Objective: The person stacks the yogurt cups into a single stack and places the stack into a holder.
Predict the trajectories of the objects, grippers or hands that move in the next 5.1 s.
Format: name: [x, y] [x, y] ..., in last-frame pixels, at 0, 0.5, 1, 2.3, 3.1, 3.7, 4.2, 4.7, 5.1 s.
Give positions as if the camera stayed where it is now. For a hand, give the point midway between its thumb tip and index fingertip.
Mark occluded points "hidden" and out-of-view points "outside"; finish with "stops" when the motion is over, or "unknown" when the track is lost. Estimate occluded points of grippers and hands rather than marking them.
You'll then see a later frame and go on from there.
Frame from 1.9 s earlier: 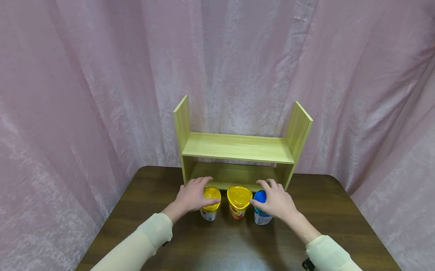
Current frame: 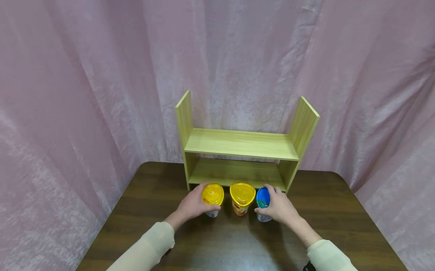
yogurt cup with blue lid: [265, 203] [267, 202] [276, 198] [244, 179] [224, 180] [217, 180] [214, 180] stops
right hand: [257, 197] [259, 195] [267, 190] [237, 175] [217, 175] [211, 175] [207, 174] [205, 175] [204, 175]

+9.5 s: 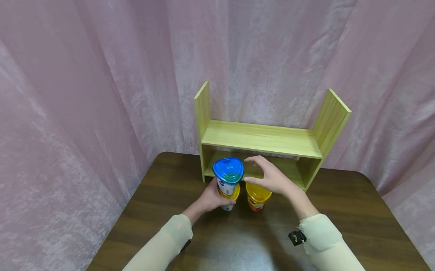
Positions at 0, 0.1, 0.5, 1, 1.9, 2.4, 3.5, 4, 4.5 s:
yogurt cup with yellow lid and orange fruit label: [258, 196] [258, 196] [258, 196] [258, 196] [256, 194] [256, 194] [260, 193] [260, 194] [266, 188]
right hand: [242, 170] [246, 171] [252, 178] [252, 184] [251, 189] [252, 189] [254, 188] [255, 187] [260, 180]

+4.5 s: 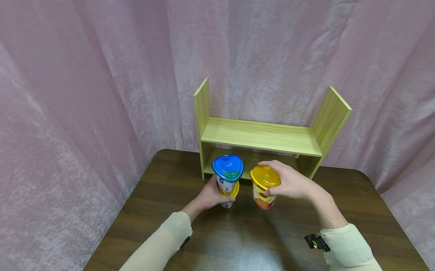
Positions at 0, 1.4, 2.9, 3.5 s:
yogurt cup with yellow lid and orange fruit label: [265, 186] [265, 168] [258, 153] [251, 152]
right hand: [260, 178] [259, 162] [253, 146] [245, 144]

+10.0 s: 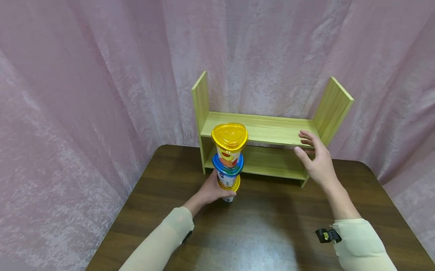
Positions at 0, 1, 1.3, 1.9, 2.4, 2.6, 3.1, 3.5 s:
right hand: [295, 139] [309, 143] [315, 144] [328, 142] [326, 137] [325, 136] [322, 132] [322, 134]

